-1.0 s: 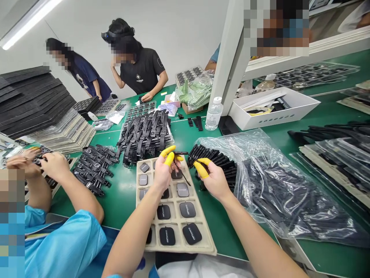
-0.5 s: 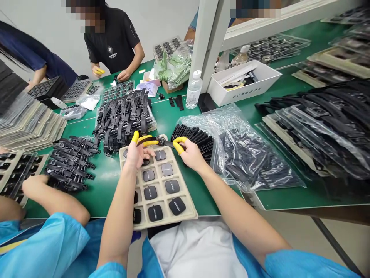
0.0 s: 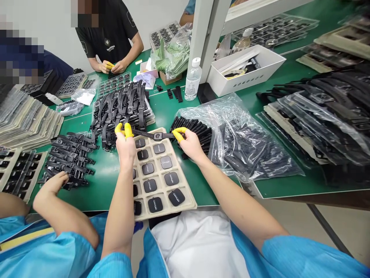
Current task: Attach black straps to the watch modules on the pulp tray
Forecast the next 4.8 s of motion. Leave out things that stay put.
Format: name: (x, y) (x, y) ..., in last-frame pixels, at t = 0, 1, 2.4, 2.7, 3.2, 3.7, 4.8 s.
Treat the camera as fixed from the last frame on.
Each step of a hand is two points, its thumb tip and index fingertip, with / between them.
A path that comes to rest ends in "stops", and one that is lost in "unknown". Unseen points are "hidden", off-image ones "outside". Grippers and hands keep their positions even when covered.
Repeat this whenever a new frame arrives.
square black watch module: hidden hidden hidden hidden (164, 141) (165, 137) (173, 143)
right hand: (174, 134)/(173, 133) (172, 140)/(170, 137) (185, 155)/(185, 150) (186, 157)/(184, 157) (184, 141)/(184, 136) (175, 139)/(175, 153) (172, 145)/(177, 152)

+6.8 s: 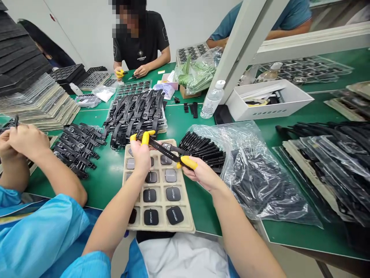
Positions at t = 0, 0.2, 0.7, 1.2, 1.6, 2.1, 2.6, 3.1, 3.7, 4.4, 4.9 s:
square black watch module: (142, 137) (154, 139) (179, 154) (178, 153) (179, 153) (179, 153) (180, 157) (180, 159) (180, 159) (168, 144) (165, 142)
black perforated watch strap: (164, 151) (171, 157) (181, 177) (181, 175) (181, 174) (180, 172) hidden hidden hidden (166, 173) (160, 173)
black watch strap: (180, 164) (180, 151) (189, 167) (188, 166) (188, 164) (190, 164) (192, 168) (192, 170) (192, 169) (182, 151) (185, 149)
left hand: (151, 132)/(144, 135) (162, 136)/(157, 135) (175, 157)/(187, 148) (173, 158)/(187, 148) (172, 156)/(186, 147) (175, 156)/(187, 146) (180, 163)/(186, 151) (178, 165)/(185, 156) (179, 165)/(185, 156) (171, 146)/(171, 137) (176, 143)/(172, 135)
right hand: (181, 156)/(182, 166) (185, 152)/(188, 156) (180, 158)/(182, 162) (180, 158)/(183, 163) (180, 156)/(182, 160) (183, 155)/(185, 159) (182, 157)/(185, 163) (180, 159)/(187, 167) (179, 158)/(185, 165) (179, 154)/(179, 153) (207, 144)/(212, 139)

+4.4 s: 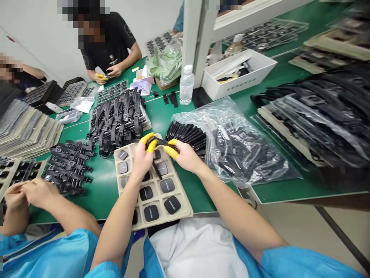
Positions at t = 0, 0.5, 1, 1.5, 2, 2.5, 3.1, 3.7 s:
square black watch module: (151, 142) (147, 141) (148, 143) (151, 145) (150, 145) (151, 145) (152, 146) (142, 152)
black perforated watch strap: (157, 170) (149, 171) (145, 171) hidden hidden hidden hidden (130, 153)
black watch strap: (166, 144) (168, 143) (167, 144) (168, 147) (167, 147) (167, 147) (167, 146) (157, 150)
left hand: (155, 142)/(153, 134) (156, 139)/(153, 132) (157, 144)/(154, 134) (158, 147)/(156, 137) (157, 148)/(155, 137) (158, 147)/(156, 137) (154, 151)/(155, 142) (130, 151)/(134, 151)
right hand: (163, 148)/(165, 148) (190, 132)/(193, 125) (189, 132)/(195, 125) (190, 132)/(196, 126) (192, 128)/(196, 124) unknown

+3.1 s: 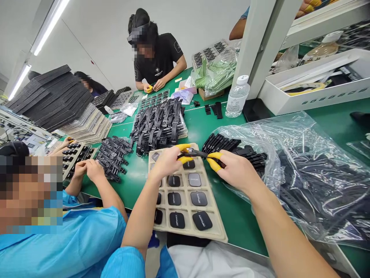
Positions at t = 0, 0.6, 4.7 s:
square black watch module: (187, 152) (174, 156) (173, 155)
black watch strap: (205, 155) (191, 158) (189, 158)
left hand: (189, 158)/(191, 149) (164, 153)/(168, 153) unknown

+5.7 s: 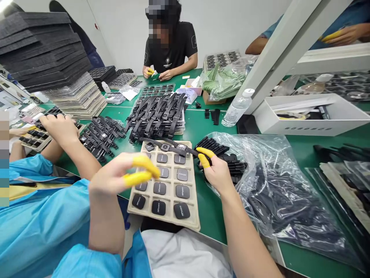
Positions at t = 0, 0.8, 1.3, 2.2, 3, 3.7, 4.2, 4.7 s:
square black watch module: (150, 146) (149, 144) (148, 143) (149, 140) (191, 147) (193, 156) (198, 157) (195, 159)
black perforated watch strap: hidden hidden hidden hidden (204, 153) (202, 166) (201, 162) (203, 168)
right hand: (200, 156)/(198, 151) (198, 158)/(197, 155) (197, 158)/(193, 154) (190, 160)/(186, 156) (203, 152)/(203, 155) (197, 157)/(195, 162) (200, 156)/(201, 165) (197, 157)/(202, 170)

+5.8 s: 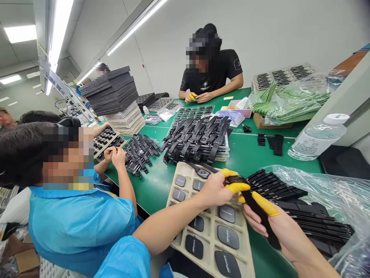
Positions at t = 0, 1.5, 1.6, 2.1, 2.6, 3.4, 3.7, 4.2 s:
square black watch module: (233, 181) (249, 189) (248, 190) (248, 188) (248, 191) (242, 180) (227, 174) (186, 167)
black perforated watch strap: (254, 204) hidden hidden hidden hidden (245, 210) hidden hidden
black watch strap: hidden (264, 210) (263, 211) (265, 206) (266, 208) (263, 195) (255, 187) (203, 177)
left hand: (250, 186)/(240, 178) (237, 191)/(261, 185) (236, 192)/(263, 187) (238, 191)/(263, 185) (247, 197)/(260, 188) (240, 183)/(251, 173) (221, 176)/(231, 170) (178, 164)/(180, 165)

